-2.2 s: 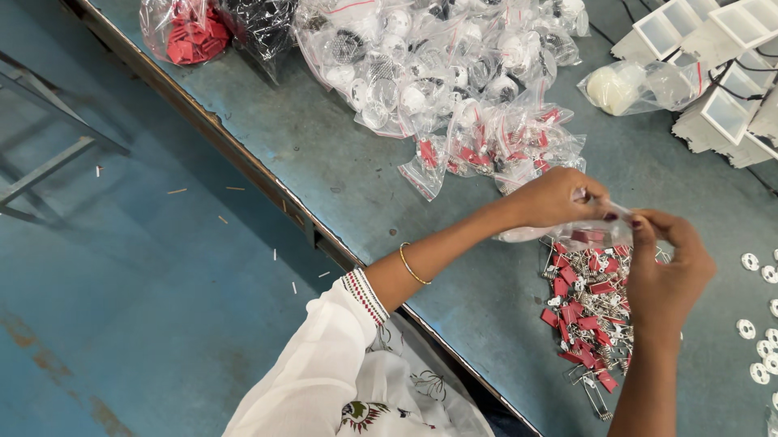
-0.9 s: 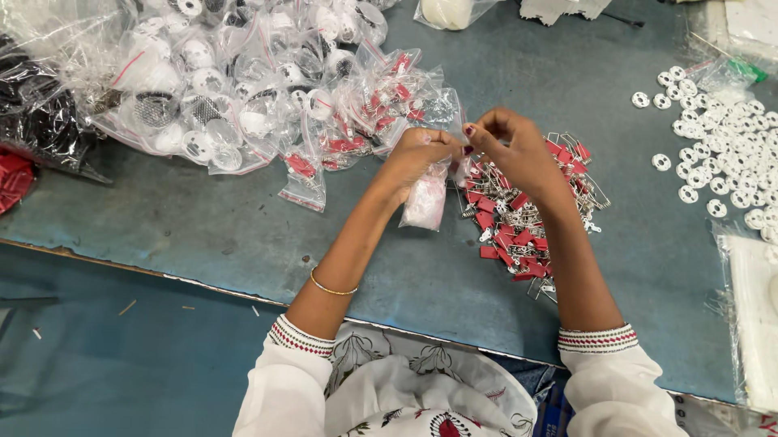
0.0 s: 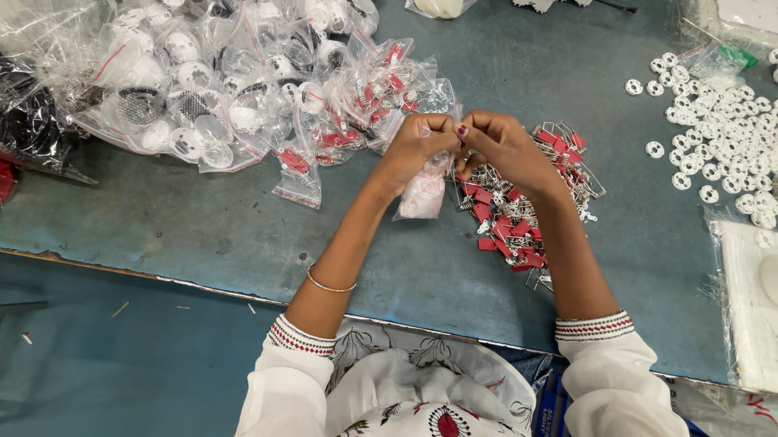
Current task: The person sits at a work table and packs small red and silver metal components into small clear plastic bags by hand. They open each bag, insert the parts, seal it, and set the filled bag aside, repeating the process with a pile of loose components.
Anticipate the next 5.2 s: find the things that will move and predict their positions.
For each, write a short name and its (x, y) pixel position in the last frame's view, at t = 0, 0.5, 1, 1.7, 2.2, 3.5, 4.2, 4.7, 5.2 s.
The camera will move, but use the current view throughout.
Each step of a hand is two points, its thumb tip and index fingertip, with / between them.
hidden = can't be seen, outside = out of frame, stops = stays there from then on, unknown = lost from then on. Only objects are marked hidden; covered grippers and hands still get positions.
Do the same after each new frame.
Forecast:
bundle of empty plastic bags: (423, 189) (420, 188) (418, 191) (420, 187) (402, 184) (420, 150) (419, 211) (410, 214) (406, 212)
small zip bag of red clips: (459, 152) (459, 151) (467, 135) (462, 138) (480, 148) (448, 166) (533, 186) (539, 170) (564, 158)
left hand: (460, 139)/(447, 149) (463, 144)/(447, 150) (461, 138)/(451, 151) (457, 139)/(452, 130) (460, 141)/(448, 146) (444, 145)/(430, 145) (471, 161)/(454, 174) (459, 165)/(447, 181) (457, 165)/(445, 180)
right hand: (464, 129)/(462, 150) (464, 125)/(460, 127) (474, 126)/(467, 129) (465, 132)/(460, 154) (493, 129)/(488, 147) (501, 179)/(495, 159) (570, 203)/(559, 189) (583, 170)/(579, 162) (569, 168)/(585, 160)

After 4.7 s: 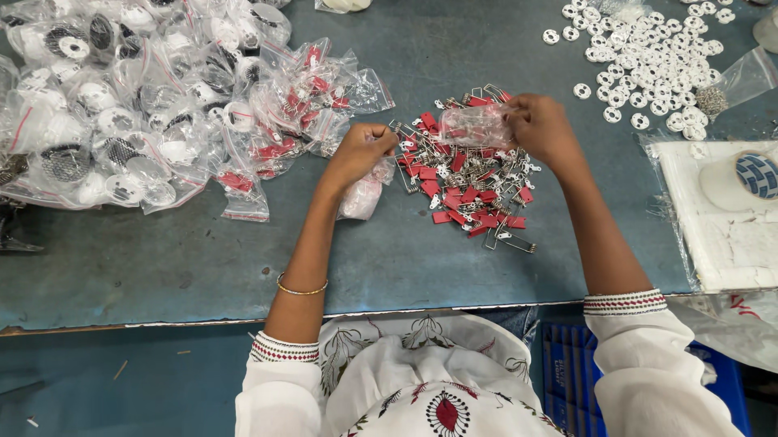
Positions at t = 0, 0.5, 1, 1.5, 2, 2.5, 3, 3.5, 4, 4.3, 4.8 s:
bundle of empty plastic bags: (362, 194) (359, 193) (376, 189) (309, 147) (312, 161) (377, 285) (426, 307) (424, 263) (446, 230) (457, 252) (388, 226)
small zip bag of red clips: (474, 126) (490, 108) (412, 109) hidden hidden hidden hidden hidden hidden hidden hidden
small zip bag of red clips: (368, 92) (368, 92) (368, 92) (357, 93) (409, 84) (445, 254) (451, 250) (453, 251) (465, 218) (494, 229) (492, 150)
left hand: (395, 138)/(389, 156) (394, 138)/(387, 155) (393, 116)/(400, 109) (275, 80)/(274, 89) (287, 76)/(307, 73) (430, 248)/(432, 246) (465, 263)/(458, 266) (439, 252)/(427, 245) (470, 234)/(453, 208) (500, 214)/(483, 207) (396, 174)/(385, 183)
right hand: (512, 116)/(508, 110) (496, 117)/(509, 105) (438, 102)/(437, 100) (352, 99)/(376, 105) (411, 58)/(419, 52) (456, 241)/(451, 219) (467, 256)/(460, 260) (479, 254)/(488, 258) (526, 217)/(523, 207) (530, 208)/(482, 211) (534, 146)/(522, 152)

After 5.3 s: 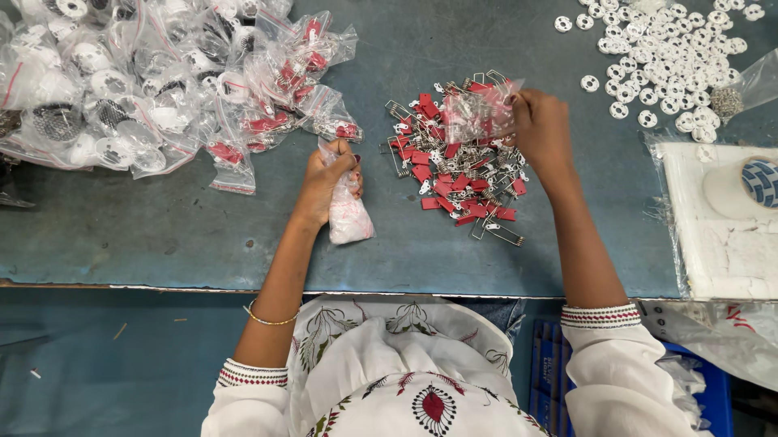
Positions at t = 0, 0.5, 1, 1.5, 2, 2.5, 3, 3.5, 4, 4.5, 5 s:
bundle of empty plastic bags: (348, 209) (344, 209) (336, 210) (286, 179) (282, 220) (319, 260) (351, 279) (367, 225) (341, 226) (318, 247) (313, 245)
small zip bag of red clips: (480, 114) (485, 89) (426, 95) hidden hidden hidden hidden hidden hidden hidden hidden
small zip bag of red clips: (331, 117) (331, 117) (331, 117) (319, 113) (366, 173) (391, 220) (396, 225) (393, 217) (434, 180) (471, 136) (470, 119)
left hand: (356, 159)/(345, 164) (355, 160)/(341, 162) (352, 152)/(355, 135) (241, 141)/(242, 116) (316, 166)/(304, 146) (363, 224)/(360, 225) (387, 231)/(390, 242) (386, 221)/(370, 214) (381, 158)/(376, 177) (331, 183)/(322, 199) (328, 182)/(320, 200)
right hand: (517, 98)/(514, 109) (515, 78)/(509, 70) (462, 54)/(455, 51) (315, 116)/(328, 88) (357, 149)/(363, 158) (409, 197)/(420, 188) (403, 224)/(397, 238) (430, 216)/(424, 226) (482, 181)/(456, 170) (505, 125)/(495, 138) (486, 105)/(489, 100)

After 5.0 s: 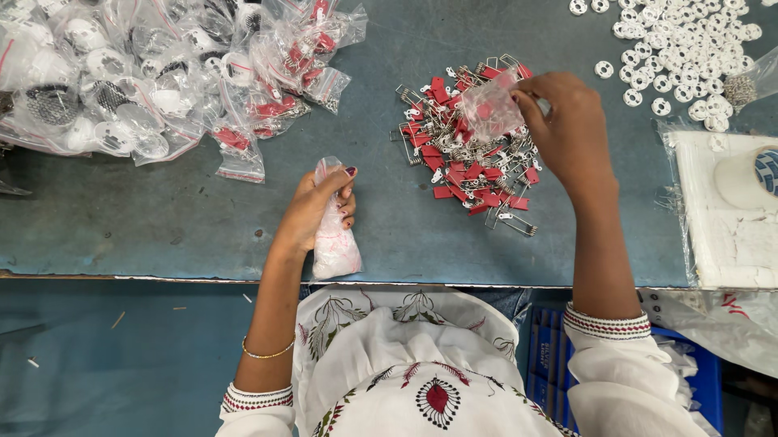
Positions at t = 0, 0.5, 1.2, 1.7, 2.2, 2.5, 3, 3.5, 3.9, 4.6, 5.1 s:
bundle of empty plastic bags: (334, 237) (329, 241) (228, 242) (236, 252) (343, 262) (353, 269) (384, 275) (389, 287) (393, 224) (358, 237) (348, 241)
small zip bag of red clips: (238, 152) (238, 152) (238, 152) (331, 190) (423, 223) (424, 221) (434, 218) (432, 237) (419, 221) (514, 137) (515, 113)
left hand: (350, 172)/(341, 191) (348, 176)/(341, 193) (180, 212)/(168, 181) (196, 208)/(196, 217) (402, 226)/(394, 206) (407, 220)/(411, 223) (434, 232)/(425, 236) (421, 233)/(417, 246) (411, 217)/(392, 209) (380, 178)/(369, 192) (357, 185)/(342, 198)
right hand: (516, 93)/(519, 88) (540, 82)/(526, 76) (273, 169)/(231, 150) (327, 161)/(318, 158) (432, 208)/(422, 206) (435, 204)/(430, 197) (438, 227)/(432, 230) (443, 235)/(439, 250) (449, 229)/(450, 240) (556, 148)/(538, 141) (550, 85)/(551, 98)

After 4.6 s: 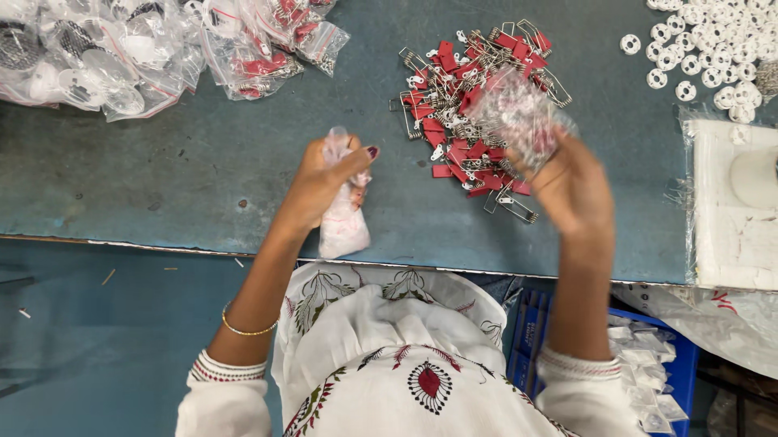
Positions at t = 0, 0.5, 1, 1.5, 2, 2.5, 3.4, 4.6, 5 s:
bundle of empty plastic bags: (343, 218) (333, 221) (330, 224) (332, 219) (316, 194) (314, 224) (338, 249) (352, 259) (361, 263)
small zip bag of red clips: (519, 118) (522, 90) (539, 92) (361, 125) hidden hidden hidden hidden hidden
small zip bag of red clips: hidden hidden hidden hidden (287, 33) (379, 165) (394, 193) (397, 199) (399, 214)
left hand: (370, 155)/(356, 171) (345, 161)/(328, 174) (345, 161)/(330, 175) (337, 160)/(350, 133) (275, 153)/(269, 128) (313, 169)/(323, 172) (382, 204)/(387, 198) (401, 222)/(399, 226) (392, 203)/(376, 214)
right hand: (563, 134)/(545, 125) (565, 62)/(564, 77) (592, 55)/(572, 46) (414, 125)/(388, 117) (300, 41)/(288, 19) (386, 139)/(388, 123) (417, 188)/(411, 171) (409, 205)/(402, 217) (419, 203)/(407, 216)

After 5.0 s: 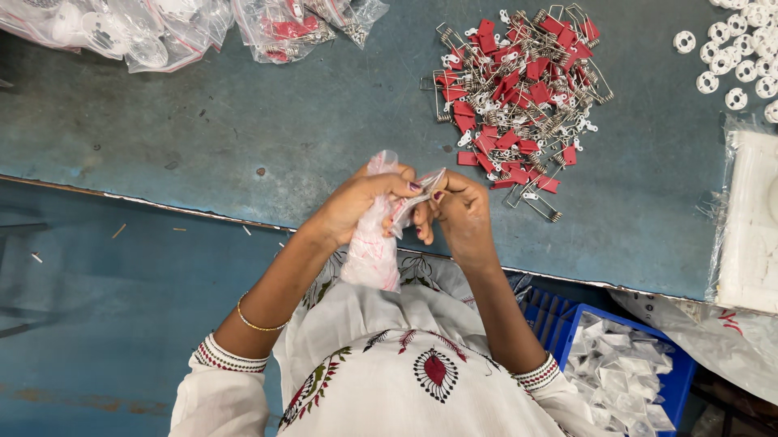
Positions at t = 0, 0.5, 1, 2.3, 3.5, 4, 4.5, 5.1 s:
bundle of empty plastic bags: (373, 246) (402, 199) (474, 193) (363, 200) (359, 197) (344, 184) (309, 161) (310, 210)
small zip bag of red clips: (417, 200) (429, 181) (491, 187) (545, 66) (589, 52) (343, 118) hidden hidden
small zip bag of red clips: hidden hidden hidden hidden hidden outside outside (390, 175)
left hand: (411, 188)/(393, 198) (426, 200)/(408, 188) (489, 195)/(506, 159) (373, 149)/(357, 152) (375, 135)/(359, 146) (329, 111)/(338, 95) (269, 108)/(259, 112) (367, 162)/(376, 135)
right hand: (437, 191)/(424, 203) (436, 194)/(447, 187) (517, 179)/(494, 147) (601, 52)/(605, 62) (662, 32)/(660, 24) (365, 97)/(355, 86) outside (423, 142)/(415, 134)

